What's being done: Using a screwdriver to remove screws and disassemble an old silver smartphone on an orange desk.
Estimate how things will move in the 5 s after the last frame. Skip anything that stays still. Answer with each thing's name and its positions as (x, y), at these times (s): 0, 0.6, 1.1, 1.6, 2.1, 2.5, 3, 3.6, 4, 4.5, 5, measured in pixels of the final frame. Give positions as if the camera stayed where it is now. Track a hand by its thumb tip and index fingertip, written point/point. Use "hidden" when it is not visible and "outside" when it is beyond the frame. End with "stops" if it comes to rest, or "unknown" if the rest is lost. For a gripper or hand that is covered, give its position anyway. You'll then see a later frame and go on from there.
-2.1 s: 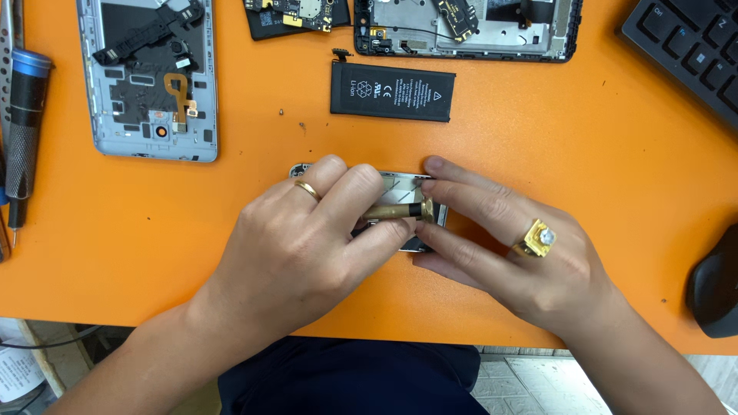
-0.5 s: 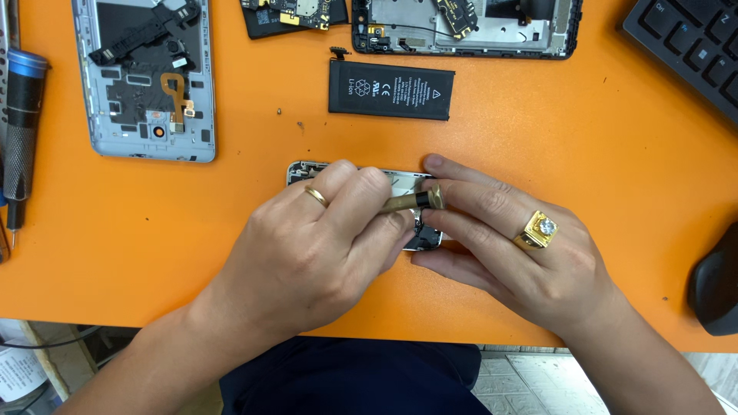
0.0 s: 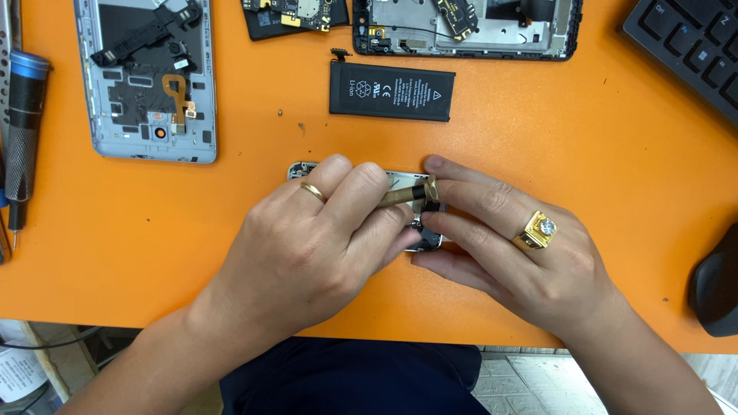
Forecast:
brass precision screwdriver: (395, 197) (396, 195) (397, 186) (395, 194) (392, 221) (371, 207) (376, 213) (369, 205) (371, 207) (368, 206) (275, 87)
small opened silver smartphone: (390, 205) (390, 205) (399, 204) (378, 207) (373, 197) (371, 201) (371, 202) (370, 201) (372, 201) (372, 201) (359, 209)
left hand: (420, 224)/(374, 222) (397, 197)/(375, 223) (392, 191)/(370, 228) (387, 194)/(370, 223) (377, 211)/(339, 258) (374, 198)/(367, 223) (390, 215)/(355, 239) (361, 190)/(353, 224) (356, 192)/(344, 230) (353, 187)/(338, 236) (289, 125)/(339, 112)
right hand: (420, 252)/(433, 219) (422, 252)/(435, 220) (418, 247)/(422, 224) (417, 249)/(421, 221) (419, 253)/(425, 222) (416, 250)/(422, 225) (416, 250)/(418, 218) (414, 246)/(411, 222) (413, 232)/(415, 227) (414, 254)/(427, 221) (419, 264)/(407, 229)

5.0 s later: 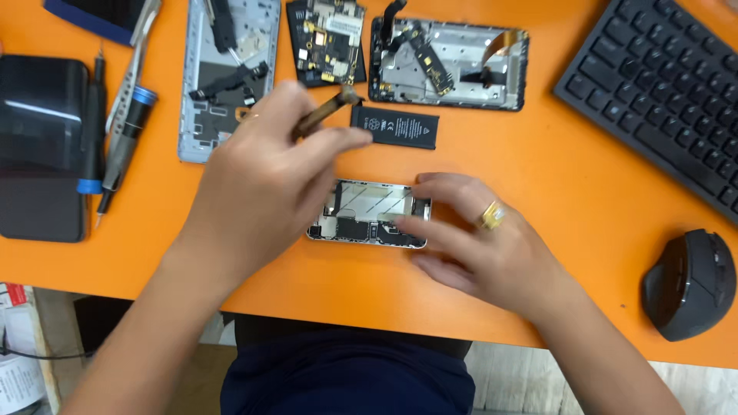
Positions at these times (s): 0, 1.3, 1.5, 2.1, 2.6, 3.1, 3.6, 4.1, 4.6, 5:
brass precision screwdriver: (317, 116) (343, 193) (347, 197) (360, 210) (352, 185) (235, 99) (251, 104) (293, 135) (217, 101) (126, 132)
left hand: (323, 142)/(357, 134) (335, 174)/(333, 198) (335, 194)/(330, 207) (352, 215)/(308, 229) (363, 196)/(350, 163) (260, 95)/(265, 106) (271, 104)/(278, 109) (303, 133)/(320, 132) (242, 105)/(245, 82) (142, 133)/(151, 88)
right hand: (411, 253)/(402, 221) (376, 184)/(390, 185) (365, 207)/(386, 196) (359, 226)/(406, 221) (391, 197)/(400, 189) (473, 128)/(457, 102) (447, 127)/(433, 117) (356, 183)/(369, 170) (395, 155)/(413, 164) (414, 145)/(420, 156)

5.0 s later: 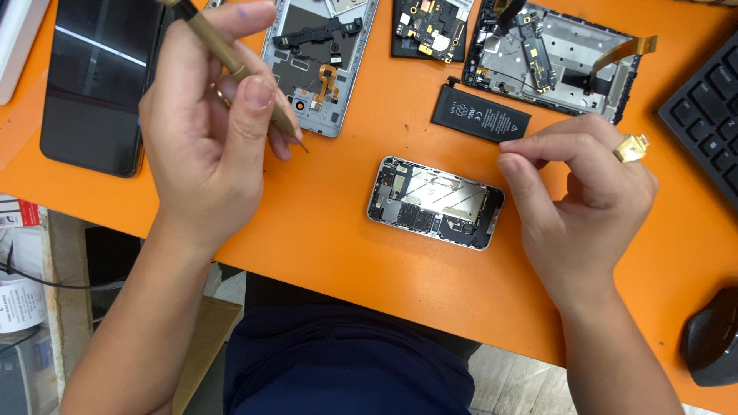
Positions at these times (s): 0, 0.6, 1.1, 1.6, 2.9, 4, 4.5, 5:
brass precision screwdriver: (234, 67) (259, 99) (332, 201) (337, 201) (329, 119) (232, 121) stops
metal tweezers with holes: (204, 29) (204, 29) (204, 29) (204, 29) (204, 29) (204, 29) (204, 29) outside
left hand: (256, 72)/(265, 21) (294, 113)/(290, 73) (371, 202)/(370, 178) (372, 190)/(371, 176) (358, 138)/(341, 121) (189, 51)/(179, 40) (211, 45)/(183, 32) (162, 1)/outside
right hand: (507, 142)/(513, 154) (563, 140)/(537, 151) (539, 143)/(545, 153) (503, 157)/(513, 165) (401, 212)/(412, 220) (409, 227)/(417, 238) (443, 177)/(448, 175) (459, 146)/(456, 138)

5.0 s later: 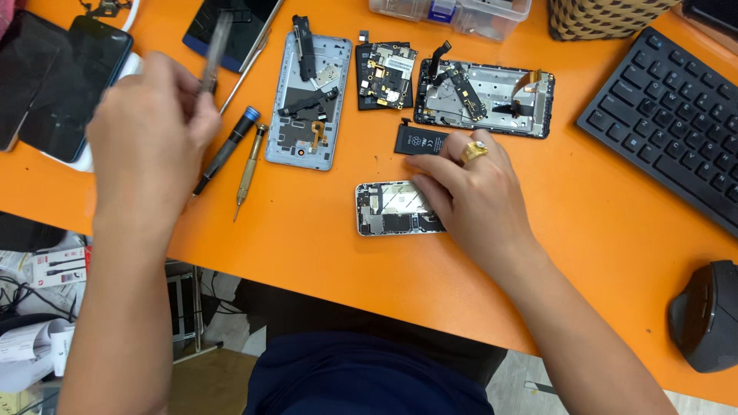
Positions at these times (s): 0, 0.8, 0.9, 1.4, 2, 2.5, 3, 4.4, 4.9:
metal tweezers with holes: (214, 58) (272, 118) (296, 143) (296, 215) (299, 222) (293, 220) (296, 198) (313, 154) (213, 86)
small opened silver smartphone: (401, 207) (411, 224) (412, 225) (418, 229) (417, 229) (416, 230) (418, 230) (414, 236) (409, 234)
left hand: (202, 98)/(184, 95) (248, 95)/(272, 110) (316, 155)/(289, 137) (335, 228)/(303, 208) (342, 229)/(314, 220) (336, 227)/(306, 214) (335, 216)/(299, 194) (346, 163)/(317, 152) (213, 113)/(205, 98)
right hand: (413, 168)/(410, 162) (402, 248)/(391, 197) (407, 253)/(392, 195) (397, 246)/(386, 188) (393, 245)/(386, 188) (392, 249)/(385, 185) (389, 250)/(385, 185) (389, 269)/(386, 197) (384, 271)/(378, 196)

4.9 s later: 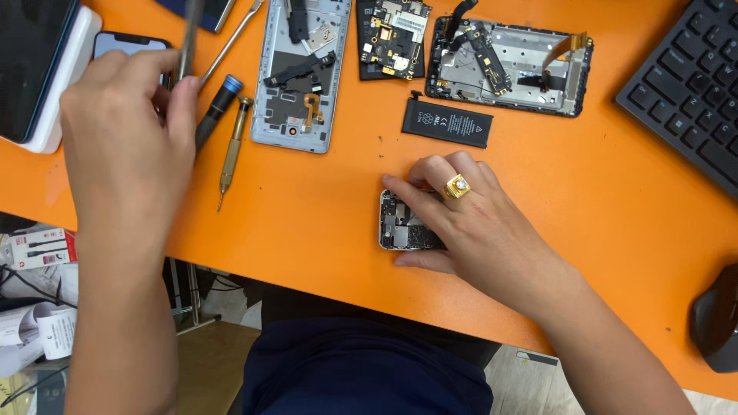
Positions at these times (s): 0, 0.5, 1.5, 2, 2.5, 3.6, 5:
brass precision screwdriver: (233, 152) (233, 152) (349, 103) (350, 132) (354, 138) (364, 214) hidden
metal tweezers with holes: (188, 46) (214, 84) stops
small opened silver smartphone: (422, 225) (425, 216) (425, 208) stops
left hand: (191, 79)/(180, 60) (224, 139)/(208, 133) (365, 120)/(343, 53) (375, 142)/(322, 86) (380, 148)/(328, 89) (369, 226)/(351, 211) (371, 200)/(383, 201)
right hand: (392, 264)/(388, 182) (409, 212)/(412, 165) (391, 250)/(400, 173) (406, 187)/(417, 167) (409, 180)/(425, 184) (384, 245)/(395, 175) (380, 242)/(395, 176)

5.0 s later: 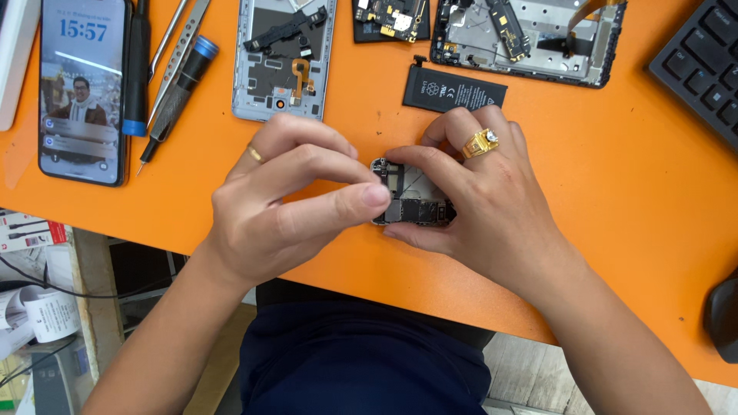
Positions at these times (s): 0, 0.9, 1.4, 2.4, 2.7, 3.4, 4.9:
brass precision screwdriver: hidden hidden hidden hidden hidden (368, 177) (248, 71)
small opened silver smartphone: (423, 196) (423, 205) (422, 197) (421, 195) (422, 194) (422, 194) (437, 189)
left hand: (367, 187)/(380, 190) (377, 177)/(413, 186) (362, 176)/(386, 178) (369, 175)/(383, 170) (369, 177)/(386, 165) (371, 181)/(381, 151) (273, 90)/outside
right hand: (377, 230)/(394, 157) (375, 227)/(391, 158) (376, 228)/(395, 157) (378, 228)/(399, 159) (376, 227)/(404, 160) (379, 228)/(394, 158) (452, 181)/(455, 140)

